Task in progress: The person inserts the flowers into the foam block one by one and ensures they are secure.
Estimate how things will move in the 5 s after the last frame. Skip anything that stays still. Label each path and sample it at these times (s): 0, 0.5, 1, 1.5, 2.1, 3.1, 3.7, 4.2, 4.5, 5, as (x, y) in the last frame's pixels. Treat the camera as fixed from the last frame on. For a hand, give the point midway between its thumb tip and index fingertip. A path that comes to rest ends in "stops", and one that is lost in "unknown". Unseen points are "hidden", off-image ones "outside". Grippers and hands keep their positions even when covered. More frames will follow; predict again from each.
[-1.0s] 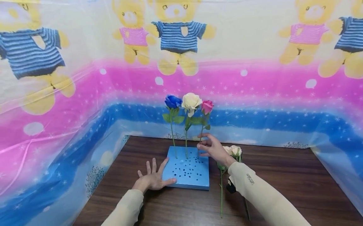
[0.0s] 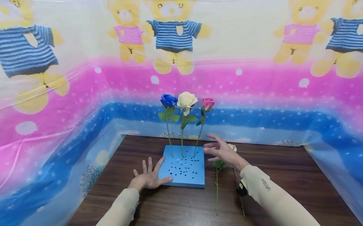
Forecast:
peach rose with dark stem: (235, 174) (235, 174) (235, 174) (235, 174) (235, 174) (252, 192) (256, 195) (256, 194) (257, 188) (257, 182)
right hand: (202, 140) (220, 138) (234, 144) (233, 161) (230, 173) (231, 175) (231, 176) (233, 174) (234, 168) (234, 159)

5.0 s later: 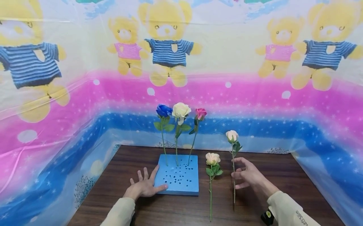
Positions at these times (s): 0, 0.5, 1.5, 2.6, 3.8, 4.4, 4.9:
peach rose with dark stem: (234, 165) (231, 157) (218, 134) (186, 136) (166, 143) (164, 144) (162, 144)
right hand: (226, 165) (223, 158) (210, 142) (181, 141) (162, 148) (160, 149) (158, 154)

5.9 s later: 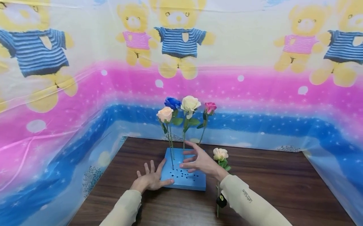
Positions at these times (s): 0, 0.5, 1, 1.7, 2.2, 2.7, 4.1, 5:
peach rose with green stem: (218, 181) (218, 181) (218, 181) (218, 181) (218, 181) (221, 180) (229, 176) (233, 163)
right hand: (180, 150) (196, 149) (213, 149) (215, 169) (214, 176) (211, 179) (221, 175) (225, 161)

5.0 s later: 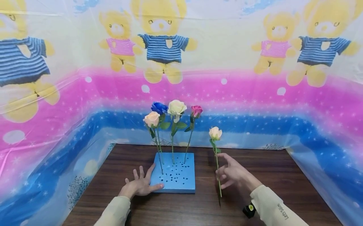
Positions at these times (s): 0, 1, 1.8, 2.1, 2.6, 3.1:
peach rose with green stem: (217, 163) (214, 136) (192, 134) (187, 136) (181, 142) (179, 142)
right hand: (213, 162) (207, 141) (187, 141) (182, 143) (177, 148) (175, 149)

